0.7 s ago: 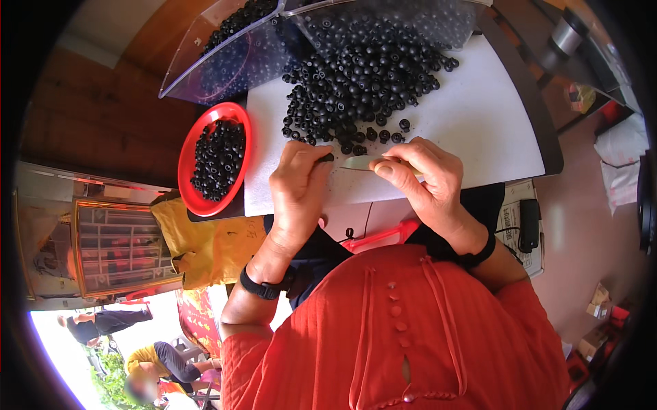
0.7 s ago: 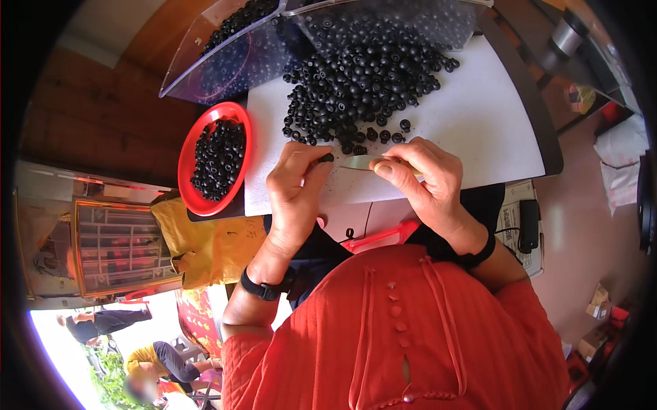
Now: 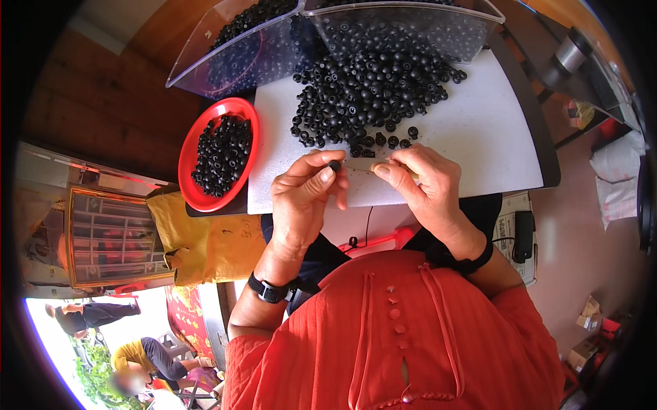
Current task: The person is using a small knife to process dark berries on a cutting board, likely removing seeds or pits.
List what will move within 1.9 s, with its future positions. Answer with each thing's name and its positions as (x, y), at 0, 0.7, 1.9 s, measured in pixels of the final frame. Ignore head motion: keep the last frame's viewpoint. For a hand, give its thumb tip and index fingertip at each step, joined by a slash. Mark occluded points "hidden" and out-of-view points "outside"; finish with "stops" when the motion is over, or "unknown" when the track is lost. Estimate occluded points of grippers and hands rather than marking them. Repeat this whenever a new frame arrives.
left hand: (330, 168)/(340, 153) (328, 170)/(337, 152) (344, 181)/(348, 158)

